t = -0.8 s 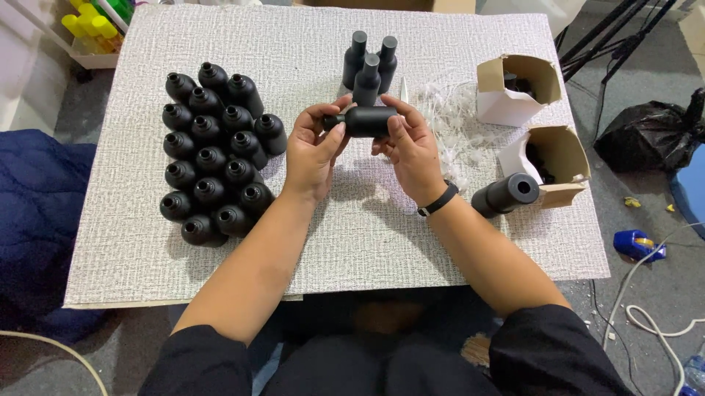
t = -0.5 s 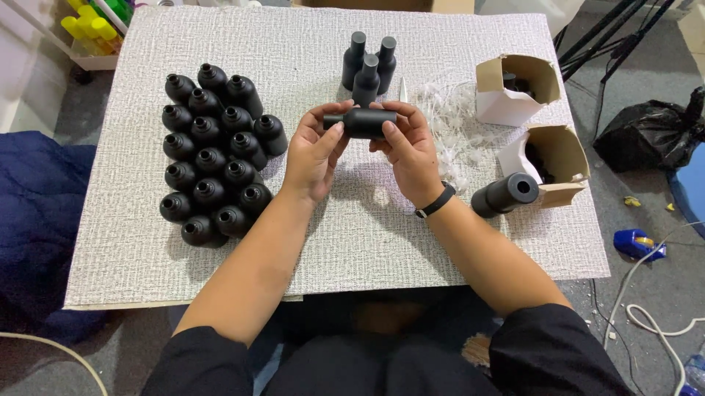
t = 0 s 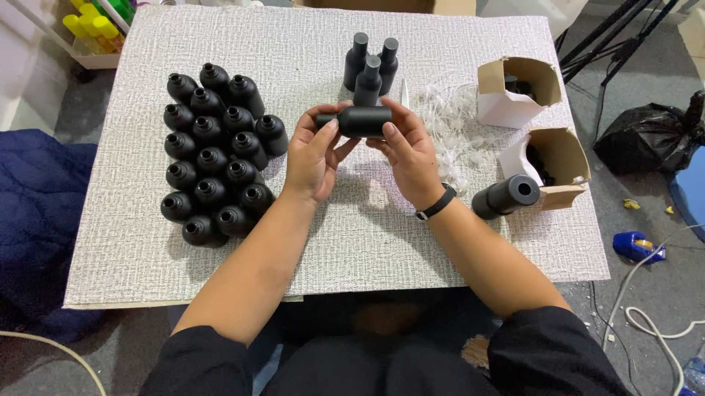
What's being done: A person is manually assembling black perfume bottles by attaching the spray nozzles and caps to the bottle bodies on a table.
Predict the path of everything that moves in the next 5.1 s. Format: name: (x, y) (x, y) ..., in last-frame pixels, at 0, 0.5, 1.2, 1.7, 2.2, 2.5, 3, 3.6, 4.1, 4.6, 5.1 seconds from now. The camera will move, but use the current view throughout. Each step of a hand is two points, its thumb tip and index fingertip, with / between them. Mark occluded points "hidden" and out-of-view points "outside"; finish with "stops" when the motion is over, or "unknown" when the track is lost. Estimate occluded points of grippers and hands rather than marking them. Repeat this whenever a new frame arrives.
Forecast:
black capped perfume bottle: (357, 121) (361, 118) (349, 118) (353, 120) (361, 118) (357, 118) (351, 120) (352, 119) (352, 120) (344, 126) (342, 126)
left hand: (336, 122)/(333, 109) (339, 119)/(335, 115) (327, 114)/(329, 108) (331, 116)/(335, 103) (338, 117)/(336, 97) (334, 116)/(333, 110) (327, 113)/(325, 97) (329, 114)/(328, 91) (329, 117)/(328, 98) (318, 113)/(320, 104) (312, 107)/(320, 92)
right hand: (389, 125)/(385, 103) (389, 127)/(389, 98) (373, 136)/(381, 103) (372, 139)/(379, 103) (381, 131)/(388, 102) (371, 138)/(385, 110) (366, 143)/(368, 117) (370, 143)/(380, 102) (365, 144)/(380, 108) (353, 157)/(361, 114) (375, 136)/(358, 127)

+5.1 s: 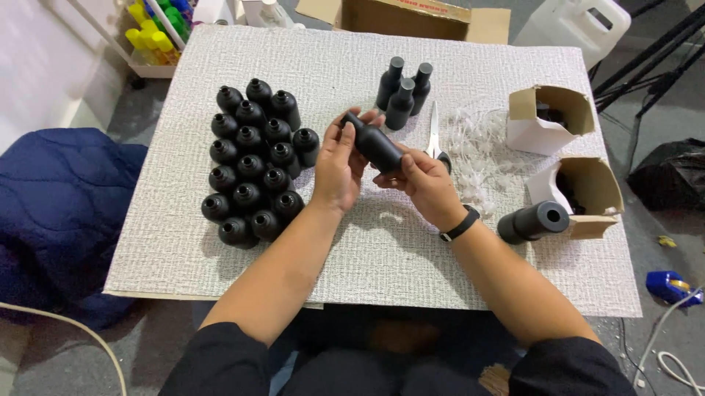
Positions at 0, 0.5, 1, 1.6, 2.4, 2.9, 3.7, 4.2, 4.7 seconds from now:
black capped perfume bottle: (373, 144) (378, 141) (382, 138) (386, 136) (388, 135) (385, 139) (390, 138) (392, 141) (388, 144)
left hand: (348, 125)/(355, 111) (378, 141)/(371, 128) (366, 136)/(371, 129) (370, 139)/(373, 126) (376, 141)/(379, 129) (386, 141)/(381, 139) (384, 145)/(384, 138) (382, 141)/(391, 136) (388, 150)/(386, 139)
right hand: (404, 155)/(388, 146) (383, 175)/(396, 138) (382, 172)/(398, 132) (387, 170)/(406, 128) (387, 170)/(408, 125) (384, 171)/(404, 127) (382, 171)/(408, 123) (380, 173)/(409, 121) (381, 174)/(402, 126)

